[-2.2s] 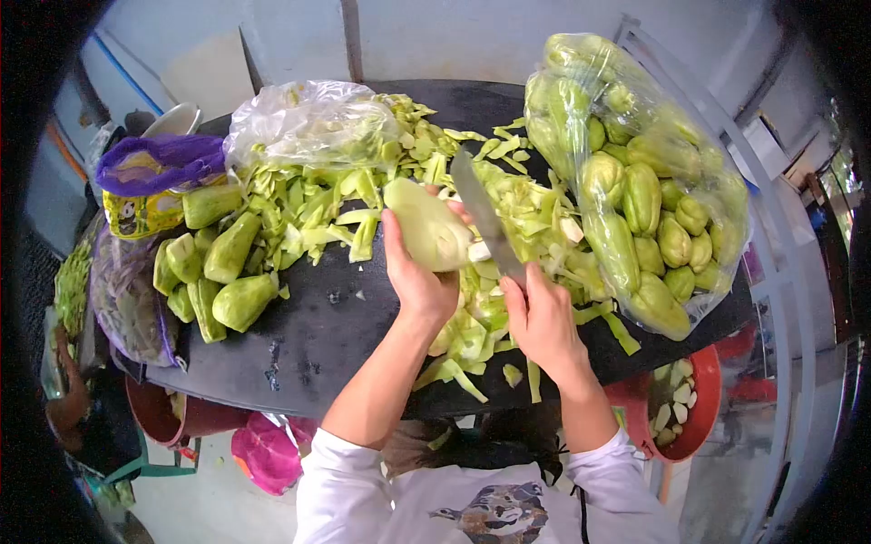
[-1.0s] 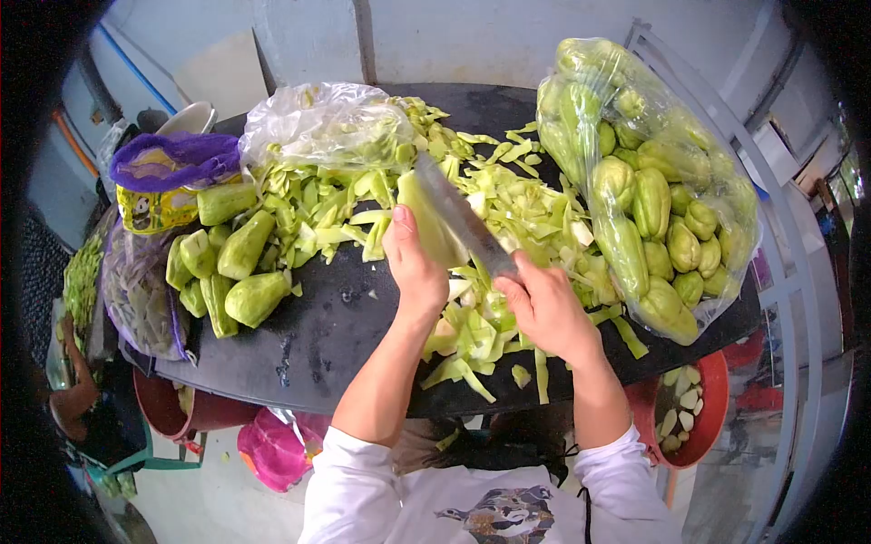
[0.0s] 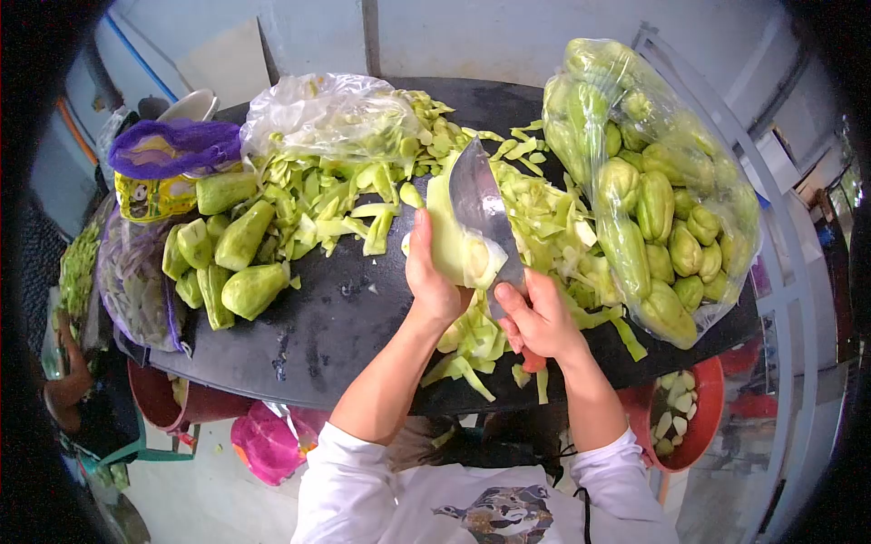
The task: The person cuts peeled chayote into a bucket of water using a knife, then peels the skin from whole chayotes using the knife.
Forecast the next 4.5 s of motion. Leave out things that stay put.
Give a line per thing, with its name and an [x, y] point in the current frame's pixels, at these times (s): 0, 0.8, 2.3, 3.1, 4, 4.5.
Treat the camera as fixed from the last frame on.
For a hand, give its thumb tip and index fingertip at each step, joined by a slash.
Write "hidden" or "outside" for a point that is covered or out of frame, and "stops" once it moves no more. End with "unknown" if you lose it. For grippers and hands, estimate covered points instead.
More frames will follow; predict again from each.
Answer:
large knife with orange handle: [495, 242] [503, 242] [626, 230] [540, 281] [589, 253] hidden
pale peeled chayote: [456, 238] [424, 212] [527, 268] [505, 302] [531, 261] [702, 311]
left hand: [417, 210]/[460, 196] [373, 194]/[431, 168] [545, 265]/[534, 237] [518, 266]/[523, 259] [503, 231]/[512, 215] [483, 218]/[494, 206]
right hand: [498, 286]/[493, 294] [504, 292]/[514, 285] [585, 247]/[613, 233] [538, 383]/[551, 349] [529, 281]/[565, 241] [719, 326]/[710, 304]

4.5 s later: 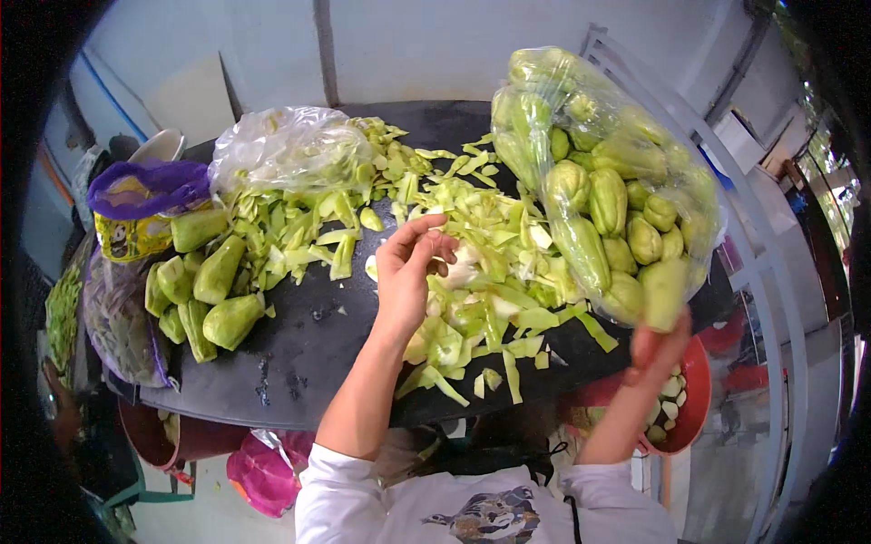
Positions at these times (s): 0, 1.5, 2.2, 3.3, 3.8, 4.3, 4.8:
large knife with orange handle: hidden hidden [403, 275] [419, 276] [447, 263] [465, 223] [406, 286]
whole green chayote: [233, 320] [396, 233] [395, 234] [413, 239] [421, 251] [430, 259] [412, 243]
left hand: [432, 233]/[443, 220] [369, 215]/[409, 207] [365, 226]/[398, 223] [387, 231]/[405, 225] [397, 236]/[408, 222] [409, 235]/[423, 218] [389, 228]/[407, 217]
right hand: [682, 304]/[671, 286] [630, 294]/[643, 294] [443, 262]/[457, 258] [467, 259]/[483, 255] [484, 257]/[500, 252] [490, 240]/[506, 237] [453, 265]/[472, 258]

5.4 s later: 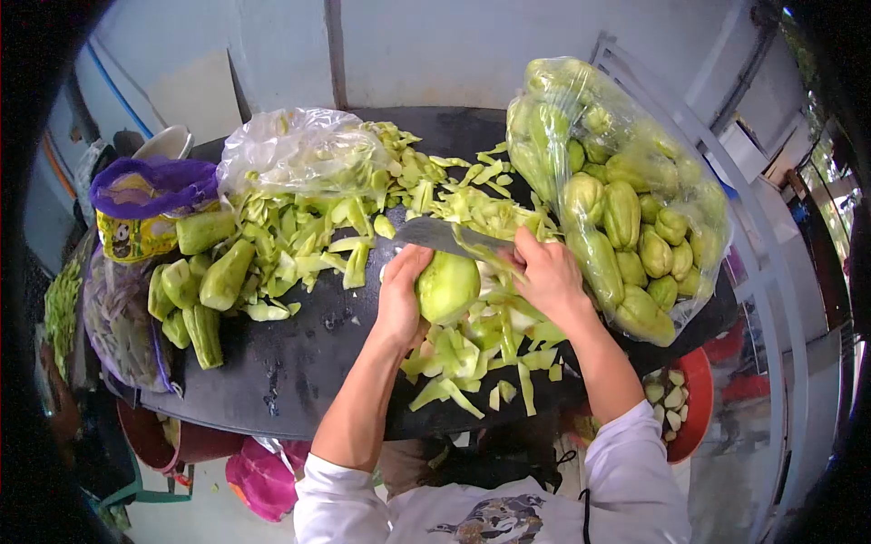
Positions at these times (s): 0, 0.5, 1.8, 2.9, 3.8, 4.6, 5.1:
large knife with orange handle: [470, 243] [433, 299] [457, 262] [432, 283] [452, 275] [467, 235] [424, 303]
whole green chayote: [448, 280] [425, 257] [440, 269] [427, 253] [440, 271] [412, 262] [416, 264]
left hand: [426, 250]/[443, 246] [389, 240]/[423, 237] [410, 245]/[434, 241] [389, 239]/[424, 237] [403, 254]/[429, 248] [375, 236]/[415, 233] [383, 242]/[420, 244]
right hand: [503, 252]/[524, 250] [477, 283]/[497, 281] [493, 277]/[512, 268] [480, 272]/[498, 270] [491, 276]/[508, 270] [504, 255]/[514, 252] [466, 281]/[484, 281]

